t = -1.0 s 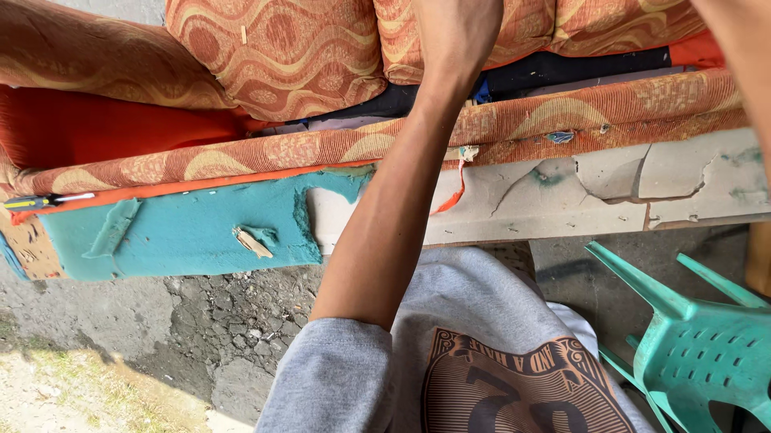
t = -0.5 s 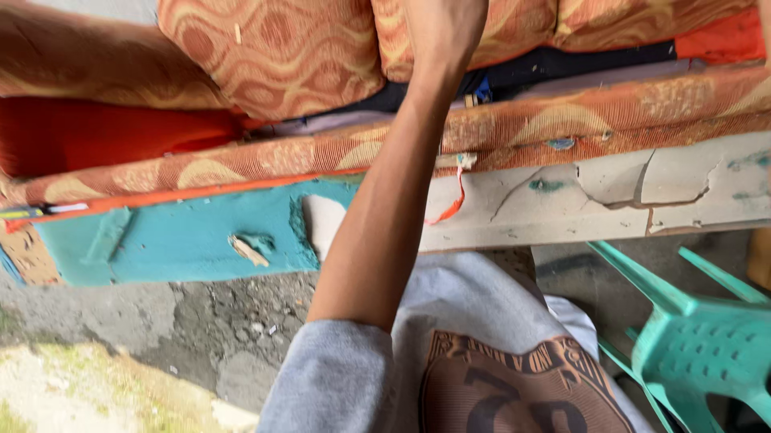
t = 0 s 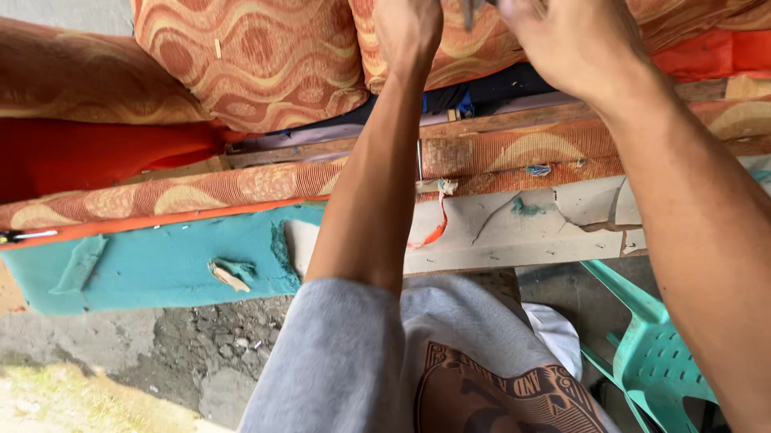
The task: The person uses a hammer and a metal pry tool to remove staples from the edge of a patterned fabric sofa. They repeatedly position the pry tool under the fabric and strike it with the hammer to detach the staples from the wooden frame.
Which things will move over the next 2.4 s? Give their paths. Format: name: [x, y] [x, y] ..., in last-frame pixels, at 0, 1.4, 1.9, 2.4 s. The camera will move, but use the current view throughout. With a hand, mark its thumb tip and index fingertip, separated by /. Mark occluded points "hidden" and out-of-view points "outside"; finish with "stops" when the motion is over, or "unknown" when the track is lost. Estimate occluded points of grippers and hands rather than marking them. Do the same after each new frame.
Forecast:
long thin metal pry tool: [419, 154] hidden hidden [411, 129]
left hand: outside/[420, 13] outside/[436, 30] [450, 13]/[442, 36] [391, 21]/[389, 43]
right hand: [509, 13]/[523, 12] [611, 37]/[608, 76] unknown

